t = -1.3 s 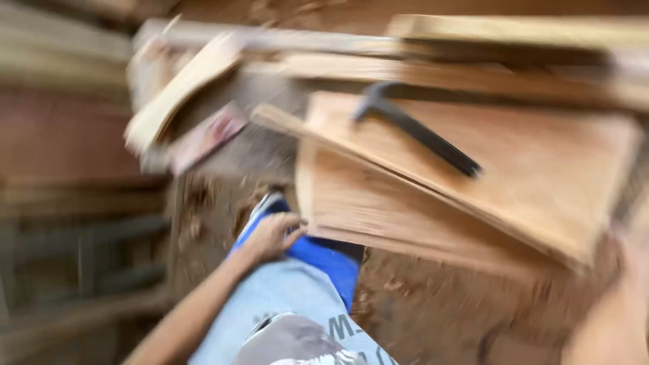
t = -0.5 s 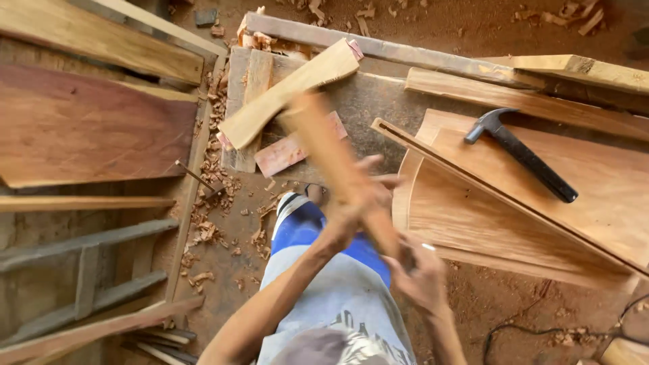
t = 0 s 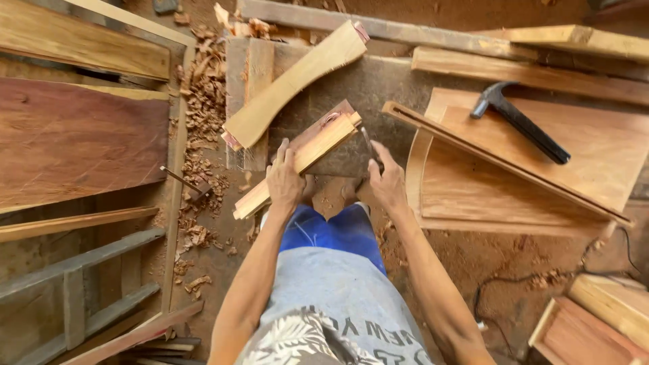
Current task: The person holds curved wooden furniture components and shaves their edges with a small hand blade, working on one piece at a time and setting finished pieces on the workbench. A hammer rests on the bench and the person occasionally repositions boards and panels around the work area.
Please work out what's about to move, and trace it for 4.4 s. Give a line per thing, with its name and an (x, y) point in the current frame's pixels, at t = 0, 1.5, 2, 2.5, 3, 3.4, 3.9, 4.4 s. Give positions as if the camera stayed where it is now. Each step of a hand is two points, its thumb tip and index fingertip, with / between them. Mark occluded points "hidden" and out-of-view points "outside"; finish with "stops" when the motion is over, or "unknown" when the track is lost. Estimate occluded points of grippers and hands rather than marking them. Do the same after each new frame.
straight wooden rail with tenon ends: (297, 160) (204, 104) (153, 168) (137, 172) (148, 170) (136, 172) (141, 171) (130, 181)
chisel with dark handle: (373, 154) (387, 220) (406, 275) (439, 306) (446, 278) (459, 263) (433, 288) (444, 279)
left hand: (299, 171)/(293, 153) (216, 134)/(242, 126) (103, 172)/(165, 129) (93, 179)/(159, 134) (98, 174)/(160, 127) (89, 183)/(157, 129) (88, 179)/(148, 129) (83, 195)/(148, 137)
right hand: (372, 163)/(375, 149) (380, 204)/(378, 184) (390, 273)/(389, 253) (398, 293)/(389, 267) (411, 267)/(394, 261) (417, 250)/(398, 234) (395, 275)/(392, 266) (409, 272)/(395, 257)

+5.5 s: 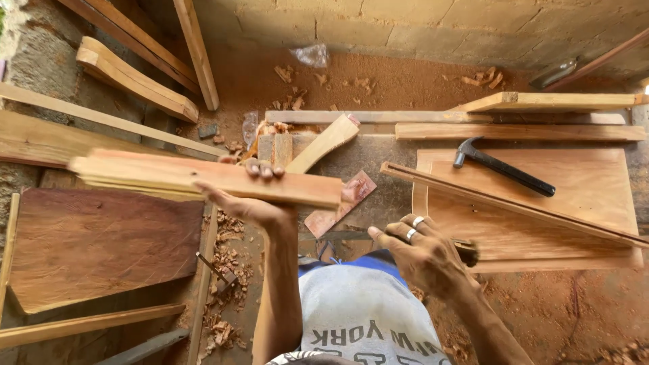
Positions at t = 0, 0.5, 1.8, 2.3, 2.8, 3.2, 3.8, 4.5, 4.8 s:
straight wooden rail with tenon ends: (211, 179) (295, 179) (241, 167) (213, 166) (206, 145) (316, 198) (263, 162) (233, 176) (241, 170)
chisel with dark handle: (421, 243) (379, 198) (385, 227) (392, 237) (394, 214) (375, 196) (393, 220) (420, 245) (417, 229)
left hand: (198, 182)/(227, 158) (305, 188)/(304, 187) (237, 169)/(240, 161) (231, 182)/(224, 165) (246, 168)/(228, 170) (325, 210)/(318, 205) (285, 167)/(290, 170) (239, 169)/(246, 166) (244, 163)/(252, 160)
right hand: (390, 237)/(378, 220) (372, 193)/(368, 187) (372, 225)/(366, 209) (371, 234)/(365, 213) (383, 216)/(376, 209) (369, 192)/(366, 185) (385, 217)/(378, 207) (399, 245)/(378, 226) (393, 233)/(373, 220)

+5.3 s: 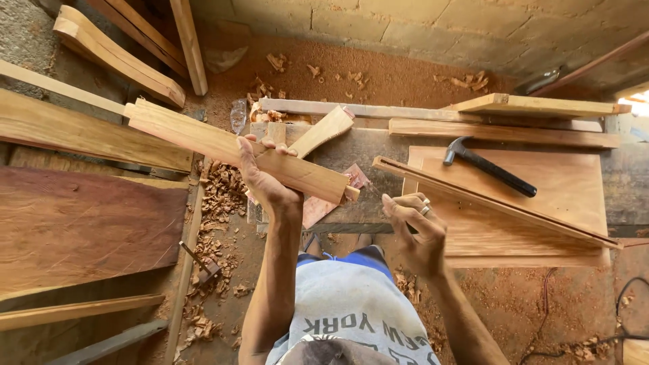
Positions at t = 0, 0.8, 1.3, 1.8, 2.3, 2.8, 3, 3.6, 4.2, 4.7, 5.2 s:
straight wooden rail with tenon ends: (241, 151) (244, 152) (257, 154) (252, 155) (256, 156) (254, 152) (256, 157) (211, 135) (247, 154) (278, 244) (277, 249)
chisel with dark handle: (406, 219) (423, 221) (383, 227) (410, 234) (397, 225) (404, 227) (392, 228) (401, 225) (397, 211) (369, 199) (369, 194)
left hand: (238, 144)/(251, 140) (245, 146)/(257, 143) (250, 143)/(262, 141) (247, 145)/(260, 143) (247, 143)/(261, 143) (246, 141)/(259, 141) (245, 143)/(259, 143) (243, 139)/(244, 138) (255, 176)/(229, 154) (307, 234)/(316, 203) (309, 236)/(313, 203)
right hand: (384, 212)/(380, 205) (404, 219)/(389, 206) (380, 222)/(378, 212) (394, 231)/(386, 219) (382, 223)/(379, 214) (391, 219)/(394, 213) (373, 218)/(376, 212) (396, 225)/(398, 216) (393, 210)/(392, 199) (362, 190)/(360, 183) (359, 185)/(356, 180)

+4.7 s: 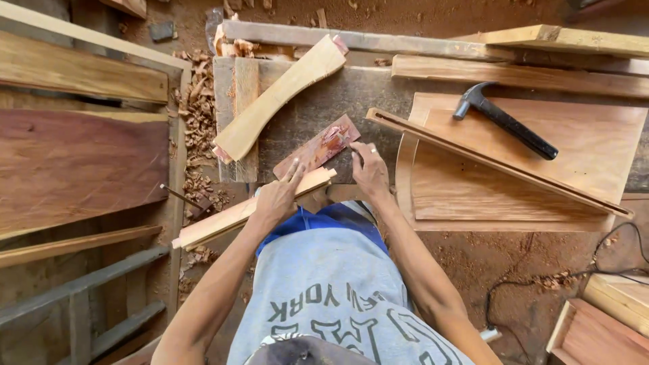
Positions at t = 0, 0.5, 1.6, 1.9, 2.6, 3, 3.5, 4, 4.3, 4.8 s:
straight wooden rail with tenon ends: (256, 209) (257, 211) (190, 227) (188, 228) (182, 236) (198, 229) (256, 202) (258, 200) (234, 197) (217, 214)
chisel with dark handle: (362, 162) (364, 155) (435, 218) (441, 231) (450, 207) (446, 171) (362, 153) (355, 152) (386, 179) (423, 211)
left hand: (289, 197)/(301, 162) (292, 197)/(298, 160) (291, 225)/(286, 191) (289, 225)/(285, 186) (277, 236)/(276, 201) (283, 232)/(276, 200) (296, 194)/(299, 156) (296, 190)/(298, 155) (283, 196)/(290, 155) (285, 214)/(290, 170)
right hand: (355, 151)/(354, 142) (352, 143)/(349, 137) (410, 219)/(389, 207) (418, 232)/(388, 213) (428, 225)/(390, 215) (412, 172)/(391, 165) (357, 150)/(354, 142) (352, 149)/(349, 144) (372, 176)/(362, 166) (403, 216)/(376, 206)

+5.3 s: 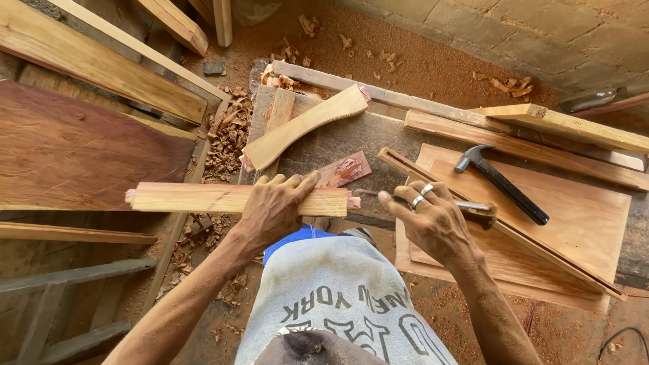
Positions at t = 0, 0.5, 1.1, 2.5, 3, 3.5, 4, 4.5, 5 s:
straight wooden rail with tenon ends: (241, 199) (279, 180) (251, 222) (226, 186) (232, 188) (229, 185) (232, 187) (231, 190) (286, 139)
chisel with dark handle: (431, 205) (386, 184) (368, 183) (426, 207) (432, 206) (448, 214) (440, 208) (434, 229) (434, 283)
left hand: (321, 214)/(313, 171) (293, 196)/(288, 181) (302, 210)/(305, 174) (311, 191)/(317, 173) (306, 194)/(317, 176) (303, 198)/(316, 176) (310, 202)/(325, 179) (310, 170)/(307, 135) (352, 128)/(361, 103)
right hand: (405, 208)/(382, 198) (377, 182)/(375, 174) (366, 179)/(364, 171) (395, 220)/(377, 199) (410, 207)/(398, 190) (425, 220)/(406, 204) (415, 210)/(403, 191) (420, 218)/(417, 207) (438, 268)/(441, 261)

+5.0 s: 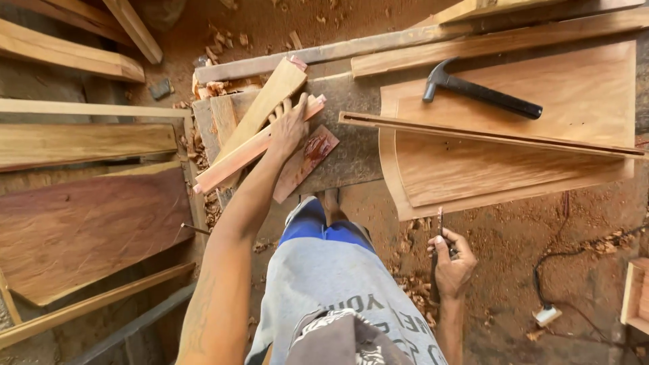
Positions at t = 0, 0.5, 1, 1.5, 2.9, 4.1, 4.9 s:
straight wooden rail with tenon ends: (259, 145) (253, 156) (237, 143) (237, 143) (237, 143) hidden hidden
chisel with dark handle: (439, 253) (428, 278) (549, 284) (588, 217) outside outside outside
small board with pink glue: (307, 162) (307, 162) (307, 162) (307, 162) outside (630, 112) (636, 114)
left hand: (306, 122)/(303, 93) (326, 148)/(320, 119) (367, 171)/(359, 172) (449, 139)/(441, 153) outside (644, 135)/(615, 121) (648, 137)/(619, 122)
right hand: (438, 237)/(440, 228) (427, 265)/(429, 257) (560, 269)/(562, 260) (593, 204)/(590, 197) outside outside outside

